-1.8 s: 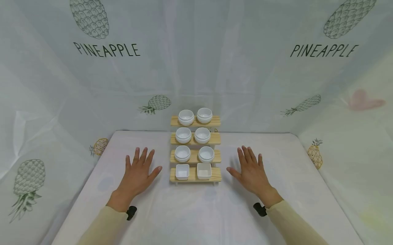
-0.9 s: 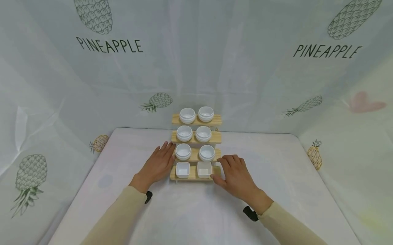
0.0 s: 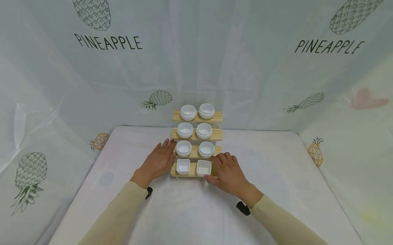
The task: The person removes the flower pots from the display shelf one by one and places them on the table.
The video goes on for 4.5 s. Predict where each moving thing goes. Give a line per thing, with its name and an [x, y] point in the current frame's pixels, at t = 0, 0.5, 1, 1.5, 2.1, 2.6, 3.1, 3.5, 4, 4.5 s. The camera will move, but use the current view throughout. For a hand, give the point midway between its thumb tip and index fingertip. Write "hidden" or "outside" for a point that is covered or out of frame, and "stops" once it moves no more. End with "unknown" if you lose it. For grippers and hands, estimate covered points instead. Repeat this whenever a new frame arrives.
square white pot: [204, 168] [204, 175] [179, 188] [178, 188] [172, 186] stops
square white pot: [183, 166] [183, 166] [183, 166] [183, 166] [183, 166] [183, 166] [184, 163] [189, 170] [189, 186] [187, 187]
right hand: [209, 171] [209, 178] [184, 191] [182, 190] [178, 190] [188, 166] [189, 165] [196, 175] [195, 191] [192, 190]

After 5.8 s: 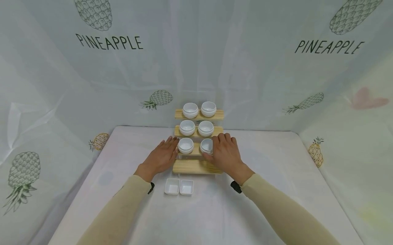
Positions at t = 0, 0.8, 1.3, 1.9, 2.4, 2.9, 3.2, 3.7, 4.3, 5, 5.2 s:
round white pot: [207, 146] [207, 152] [207, 168] [203, 185] [202, 188] stops
round white pot: [185, 146] [185, 146] [185, 146] [185, 146] [185, 146] [185, 146] [185, 146] [185, 146] [185, 146] [193, 154] [198, 158]
right hand: [210, 149] [212, 156] [211, 173] [206, 189] [205, 191] [203, 187] [199, 160] [187, 147] [188, 149] [198, 157] [203, 160]

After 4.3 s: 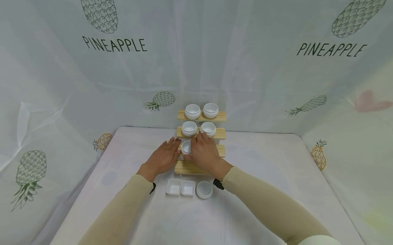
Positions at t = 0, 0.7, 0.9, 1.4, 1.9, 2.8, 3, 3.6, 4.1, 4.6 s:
round white pot: [187, 147] [195, 155] [200, 158] [214, 173] [221, 187] [221, 191] stops
right hand: [190, 149] [200, 157] [205, 161] [219, 176] [224, 192] [225, 196] [224, 196] [222, 164] [216, 135] [211, 132]

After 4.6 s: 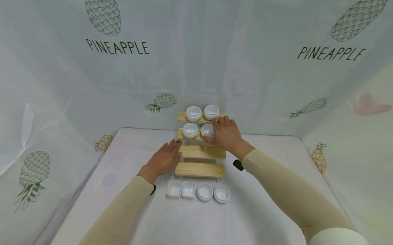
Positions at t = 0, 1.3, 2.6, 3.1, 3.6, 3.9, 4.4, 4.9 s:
round white pot: [208, 131] [208, 133] [190, 166] [171, 200] [170, 210] stops
right hand: [212, 134] [211, 135] [192, 170] [173, 205] [171, 215] [171, 214] [169, 214] [178, 184]

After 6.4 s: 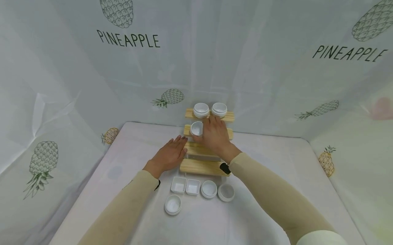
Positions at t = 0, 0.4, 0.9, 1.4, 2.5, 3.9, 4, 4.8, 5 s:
round white pot: [197, 129] [197, 134] [196, 154] [194, 186] [192, 208] stops
right hand: [199, 128] [200, 135] [199, 158] [196, 190] [194, 212] [216, 136] [219, 129] [222, 115] [222, 117]

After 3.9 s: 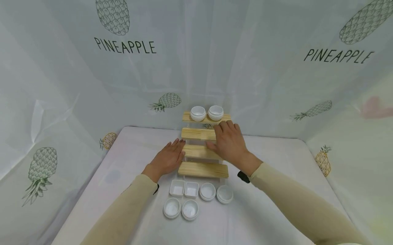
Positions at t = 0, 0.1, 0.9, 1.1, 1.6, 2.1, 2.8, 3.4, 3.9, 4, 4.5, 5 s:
round white pot: [216, 113] [216, 113] [214, 114] [214, 116] [212, 121] [208, 131] [206, 160] [207, 196] [208, 209] stops
right hand: [213, 138] [216, 132] [219, 118] [219, 119] [217, 124] [213, 134] [210, 163] [210, 200] [210, 213] stops

